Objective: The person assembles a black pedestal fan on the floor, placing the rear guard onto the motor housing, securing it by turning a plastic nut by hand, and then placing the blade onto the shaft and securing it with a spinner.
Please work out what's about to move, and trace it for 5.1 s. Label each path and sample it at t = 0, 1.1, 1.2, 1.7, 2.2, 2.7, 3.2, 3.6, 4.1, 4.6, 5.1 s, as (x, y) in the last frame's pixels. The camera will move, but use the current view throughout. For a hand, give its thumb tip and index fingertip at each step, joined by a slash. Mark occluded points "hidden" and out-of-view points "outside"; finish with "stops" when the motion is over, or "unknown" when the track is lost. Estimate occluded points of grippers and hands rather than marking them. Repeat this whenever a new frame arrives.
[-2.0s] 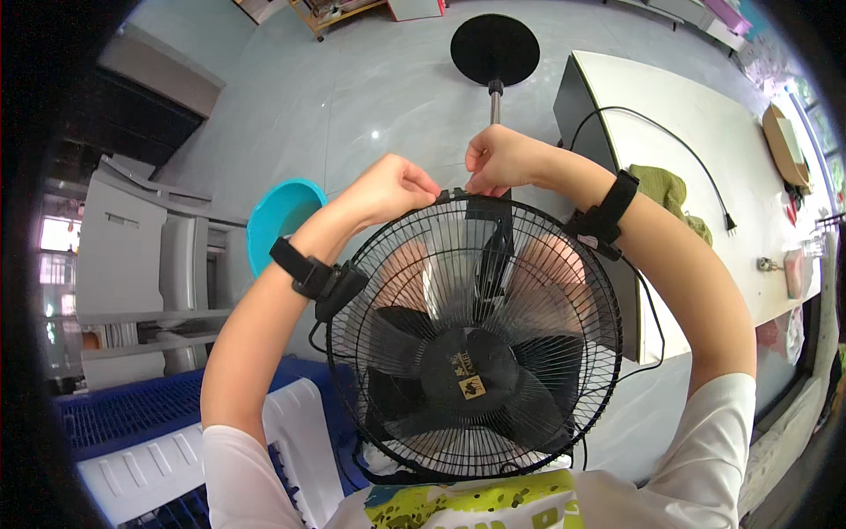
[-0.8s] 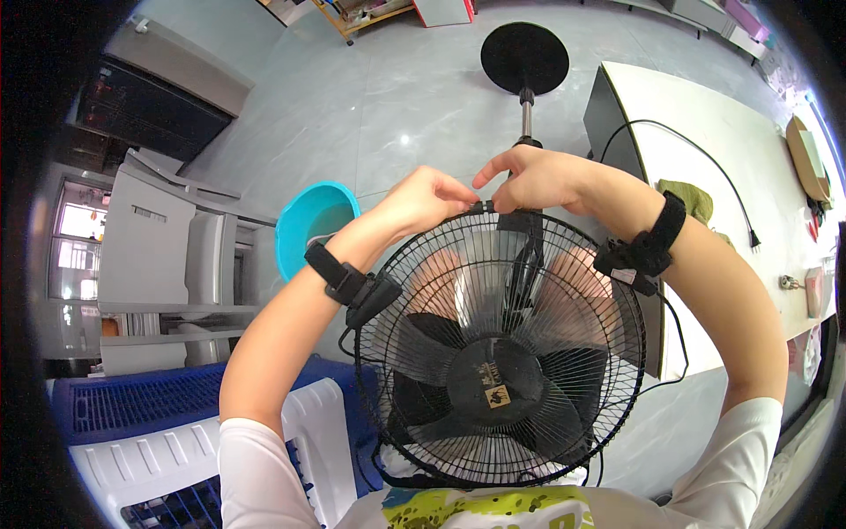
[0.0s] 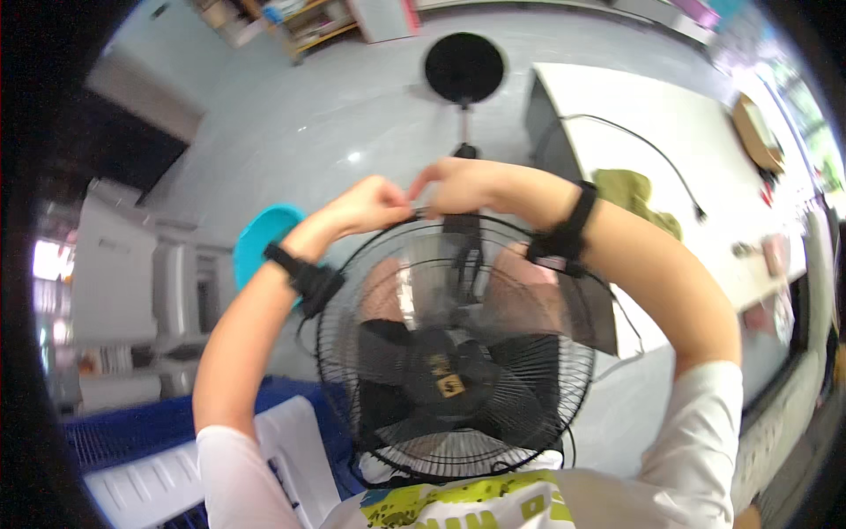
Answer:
small silver screw: hidden (735, 280) (737, 281) hidden hidden hidden hidden (419, 196) (419, 196) (417, 208) (418, 206)
left hand: (407, 215)/(401, 221) (388, 208)/(381, 215) (386, 209)/(380, 216) (387, 211)/(378, 219) (413, 207)/(409, 214) (416, 209)/(414, 207) (415, 205)/(417, 199) (416, 201)/(409, 194) (411, 200)/(410, 199) (406, 208)/(404, 211) (410, 211)/(411, 214)
right hand: (433, 221)/(416, 203) (738, 285)/(742, 283) (736, 280)/(740, 280) (737, 271)/(737, 273) (477, 165)/(484, 167) (425, 182)/(434, 186) (413, 199)/(427, 194) (409, 190)/(427, 188) (415, 192)/(428, 192) (421, 209)/(428, 205) (421, 208)/(425, 201)

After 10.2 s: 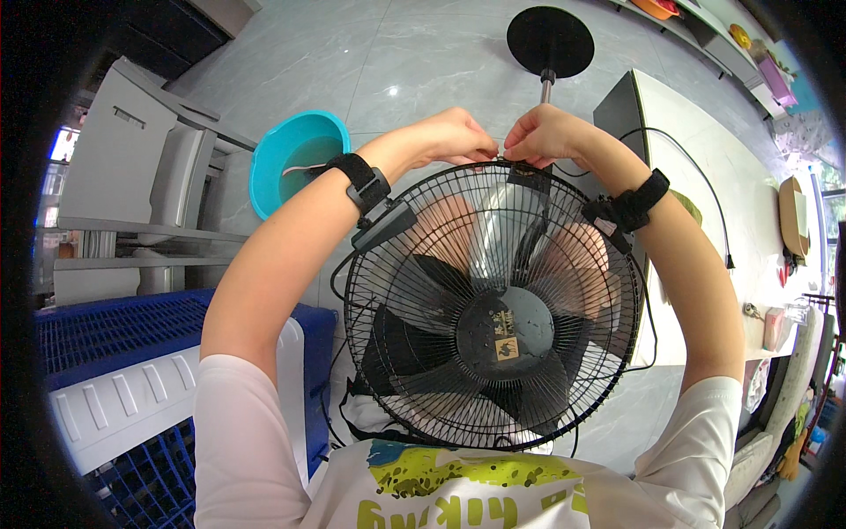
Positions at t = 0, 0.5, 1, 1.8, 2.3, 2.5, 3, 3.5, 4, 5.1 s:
left hand: (496, 148)/(494, 156) (499, 145)/(495, 155) (503, 136)/(497, 149) (505, 135)/(491, 149) (509, 141)/(493, 148) (508, 137)/(492, 147) (511, 137)/(493, 151) (514, 139)/(493, 154) (508, 150)/(497, 155) (497, 159)/(489, 157)
right hand: (505, 156)/(511, 151) (504, 145)/(511, 148) (504, 139)/(512, 147) (505, 139)/(512, 148) (508, 138)/(513, 148) (507, 137)/(511, 146) (509, 136)/(512, 148) (509, 137)/(513, 148) (505, 119)/(512, 138) (675, 164)/(676, 165)

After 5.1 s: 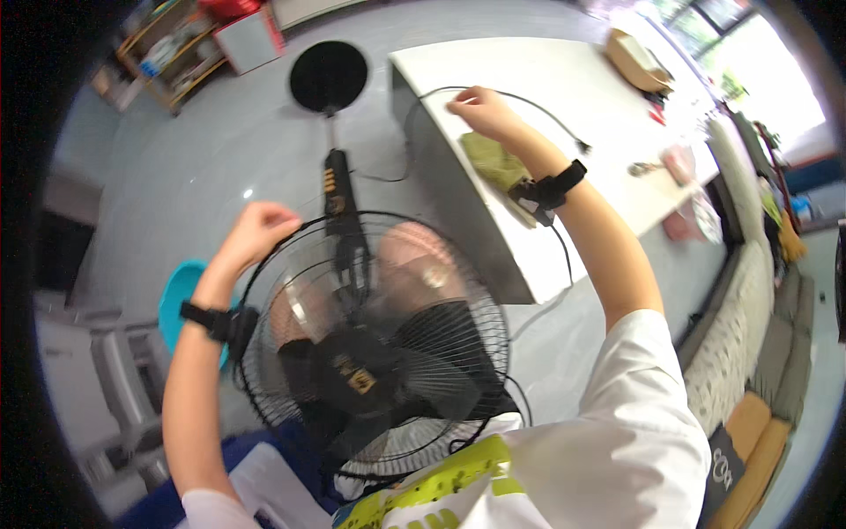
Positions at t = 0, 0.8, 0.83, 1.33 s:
short screwdriver: (645, 168) (647, 188) (647, 189) (648, 197)
right hand: (451, 108)/(461, 107) (629, 169)/(646, 171) (633, 172)/(648, 173) (639, 200)/(656, 201)

